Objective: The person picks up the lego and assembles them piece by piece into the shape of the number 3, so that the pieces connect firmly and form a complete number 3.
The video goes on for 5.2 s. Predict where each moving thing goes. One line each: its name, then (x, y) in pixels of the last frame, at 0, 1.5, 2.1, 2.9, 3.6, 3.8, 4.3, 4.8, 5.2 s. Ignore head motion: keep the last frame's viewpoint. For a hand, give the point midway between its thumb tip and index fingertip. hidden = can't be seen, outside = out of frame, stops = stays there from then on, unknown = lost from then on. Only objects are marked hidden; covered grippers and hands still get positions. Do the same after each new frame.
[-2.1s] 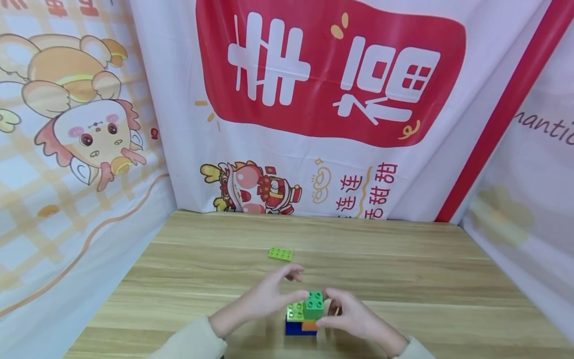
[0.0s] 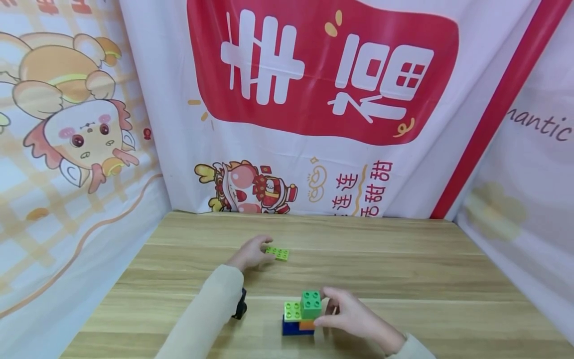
flat lime green lego plate: (277, 253) (279, 250) (281, 250) (285, 250) (287, 253) (289, 255) (294, 262) (298, 271) (301, 279)
left hand: (270, 247) (270, 248) (271, 248) (275, 248) (277, 251) (278, 253) (282, 260) (286, 270) (289, 277)

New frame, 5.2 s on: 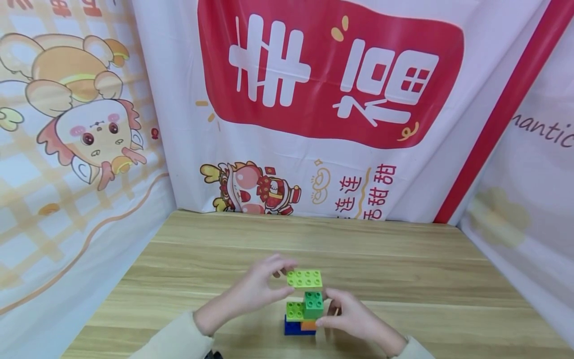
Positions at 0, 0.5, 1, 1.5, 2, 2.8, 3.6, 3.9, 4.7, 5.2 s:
flat lime green lego plate: (304, 279) (304, 286) (305, 293) (307, 296) (307, 296) (308, 298) (306, 298) (306, 298) (306, 298) (305, 284)
left hand: (293, 277) (293, 284) (295, 291) (301, 300) (303, 303) (304, 306) (292, 294) (286, 308) (285, 313) (287, 306)

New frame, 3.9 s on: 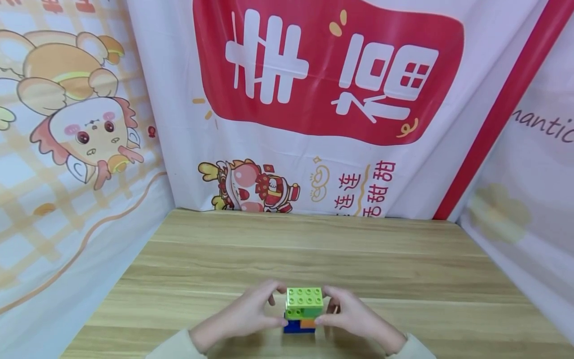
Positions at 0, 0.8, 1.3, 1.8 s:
flat lime green lego plate: (305, 297) (304, 296) (304, 283) hidden

